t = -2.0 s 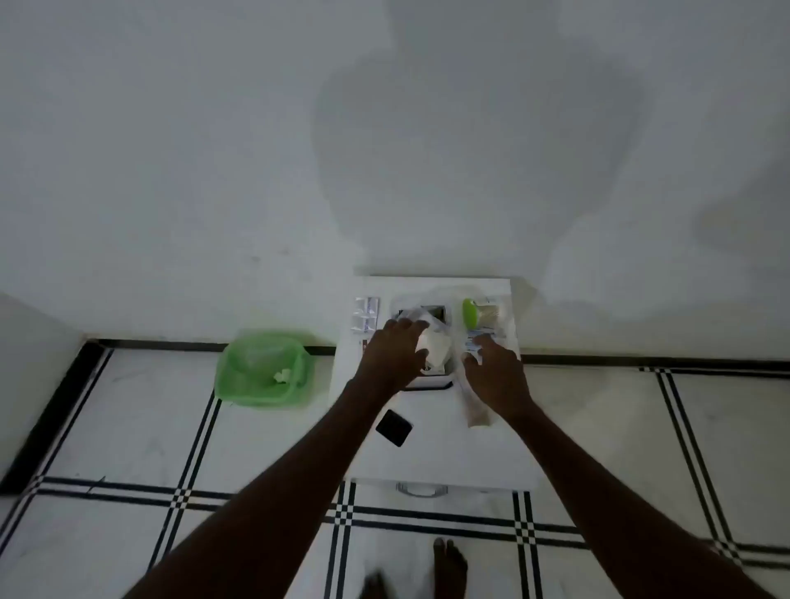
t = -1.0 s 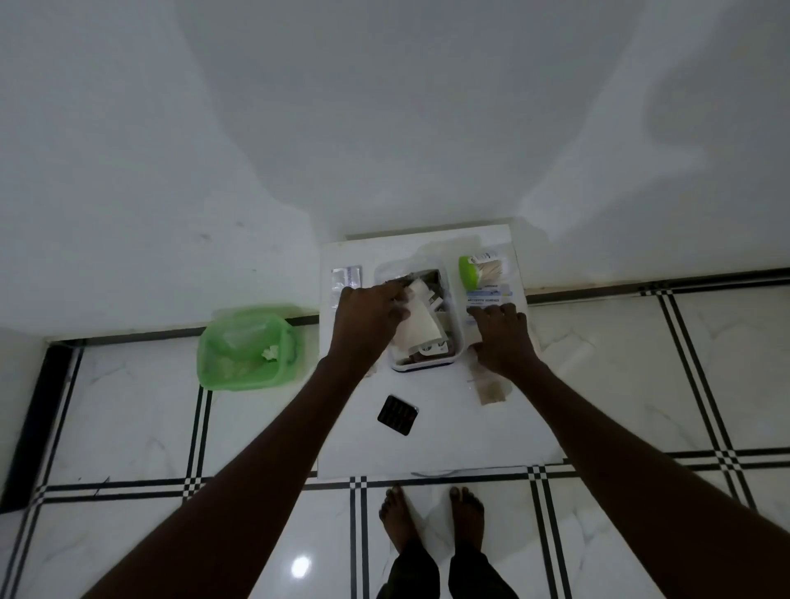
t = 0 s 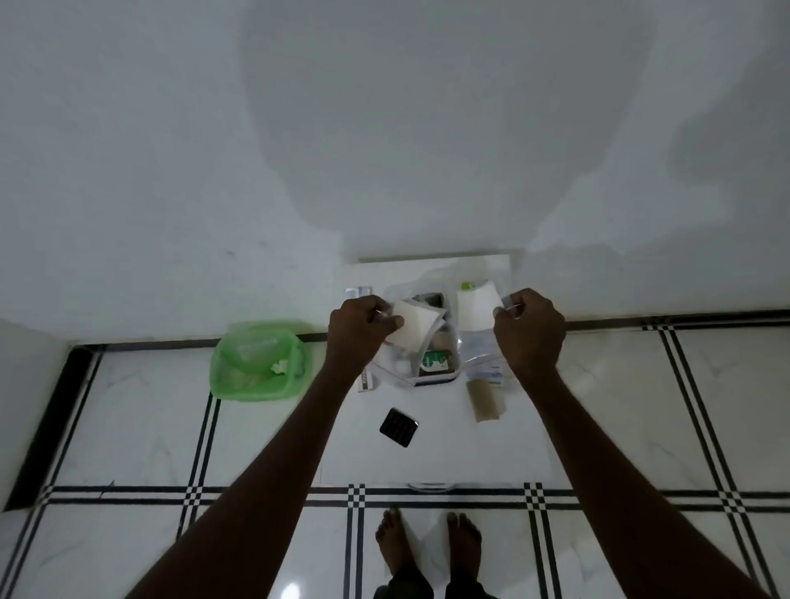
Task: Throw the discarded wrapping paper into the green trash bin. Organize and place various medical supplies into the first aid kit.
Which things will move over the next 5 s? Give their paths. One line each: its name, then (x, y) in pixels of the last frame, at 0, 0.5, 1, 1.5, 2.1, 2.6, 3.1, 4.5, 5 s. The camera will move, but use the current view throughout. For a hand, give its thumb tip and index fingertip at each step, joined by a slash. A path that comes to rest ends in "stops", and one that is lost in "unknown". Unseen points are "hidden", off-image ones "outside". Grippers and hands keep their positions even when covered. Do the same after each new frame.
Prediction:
clear plastic wrapper with cream paper: (411, 330) (254, 351) (229, 376) (261, 372) stops
white and red wrapper: (479, 309) (284, 338) (241, 367) (276, 374) stops
black blister pack: (399, 427) (399, 427) (399, 427) (399, 427) (399, 427) (399, 427) (414, 424) (415, 301) (411, 308)
tan bandage roll: (483, 399) (483, 399) (483, 399) (483, 399) (483, 399) (483, 399) (488, 382) (411, 349) (411, 348)
left hand: (398, 321)/(389, 314) (241, 348)/(230, 363) (218, 369)/(215, 377) (238, 375)/(234, 372) (227, 347)/(234, 341) (403, 343)/(412, 337) (410, 414)/(417, 408) (403, 298)/(401, 296) (400, 303)/(399, 301)
right hand: (502, 312)/(506, 308) (284, 337)/(282, 335) (236, 369)/(235, 367) (270, 368)/(267, 369) (249, 333)/(252, 331) (455, 334)/(451, 327) (485, 395)/(501, 379) (425, 369)/(420, 342) (427, 360)/(425, 337)

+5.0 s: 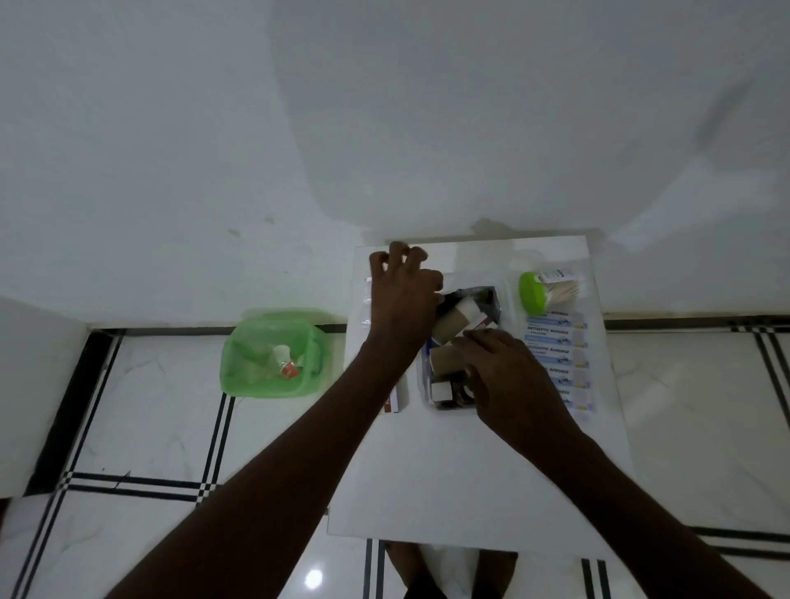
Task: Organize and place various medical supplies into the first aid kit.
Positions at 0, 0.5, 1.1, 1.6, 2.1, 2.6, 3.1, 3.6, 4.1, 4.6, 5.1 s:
cotton swab jar with green lid: (548, 291) (542, 290) (441, 316) (448, 319) (443, 306) (461, 318) (463, 319) (456, 318) stops
white ointment box with brown stripe: (393, 400) (393, 400) (380, 372) (368, 346) (505, 304) (495, 314) (500, 324) (491, 309) (499, 327) stops
silver foil pill strip: (378, 300) (378, 300) (378, 300) (378, 300) (378, 300) (378, 300) (378, 300) (381, 296) (397, 276) (471, 358) (471, 371)
strip of antiseptic bandages: (559, 363) (559, 363) (559, 363) (559, 363) (559, 363) (559, 363) (559, 363) (559, 363) (559, 363) (548, 351) (570, 329)
left hand: (432, 298)/(431, 295) (484, 329)/(463, 284) (388, 357)/(384, 322) (381, 360)/(359, 323) (497, 337)/(483, 287) (438, 326)/(449, 304) (447, 329)/(453, 306) (390, 310)/(357, 290) (385, 273)/(382, 276) (462, 349)/(443, 335) (415, 327)/(425, 319)
right hand: (470, 379)/(467, 346) (557, 313)/(544, 269) (462, 341)/(445, 286) (458, 342)/(449, 280) (508, 291)/(516, 276) (487, 305)/(509, 262) (489, 309)/(508, 288) (466, 333)/(497, 287) (519, 314)/(534, 295) (535, 379)/(600, 350) (584, 313)/(599, 307)

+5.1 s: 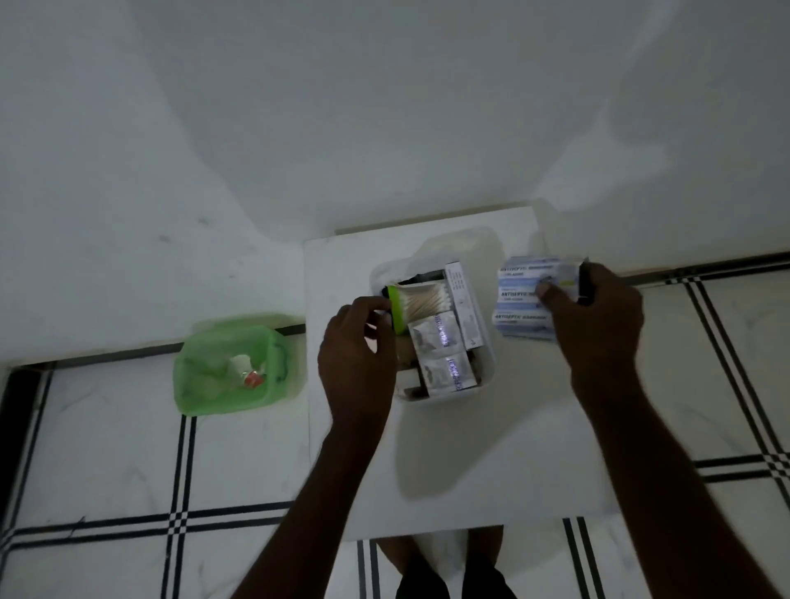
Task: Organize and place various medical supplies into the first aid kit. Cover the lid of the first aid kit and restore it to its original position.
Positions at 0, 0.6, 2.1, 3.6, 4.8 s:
strip of antiseptic bandages: (535, 298) (406, 342) (392, 344) hidden hidden
black lid with first aid label: hidden hidden (457, 331) (434, 335) (438, 338)
left hand: (380, 316)/(389, 306) (393, 326)/(375, 300) (364, 332)/(377, 327) (391, 346)/(388, 336) (381, 319)/(375, 309)
right hand: (545, 280)/(558, 273) (475, 313)/(487, 300) (404, 384)/(415, 346) (474, 335)/(489, 330) (470, 286)/(469, 300)

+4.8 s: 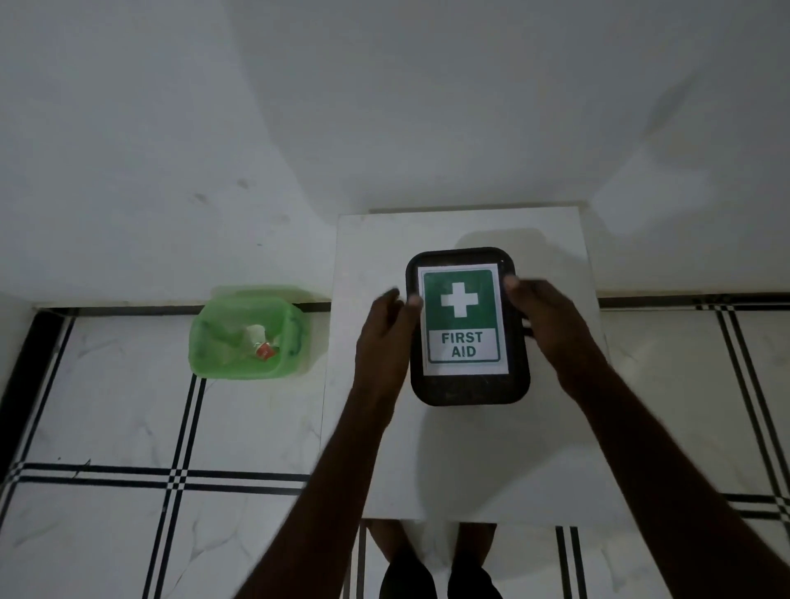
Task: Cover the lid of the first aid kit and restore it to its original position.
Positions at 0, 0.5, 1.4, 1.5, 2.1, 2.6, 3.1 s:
left hand: (412, 299)/(404, 290) (411, 256)/(420, 252) (431, 308)/(402, 270) (434, 307)/(403, 267) (462, 295)/(429, 247) (431, 305)/(400, 264) (432, 305)/(403, 264)
right hand: (508, 276)/(502, 292) (498, 242)/(484, 273) (501, 304)/(498, 322) (500, 304)/(499, 323) (473, 224)/(478, 268) (482, 300)/(515, 264) (475, 310)/(515, 262)

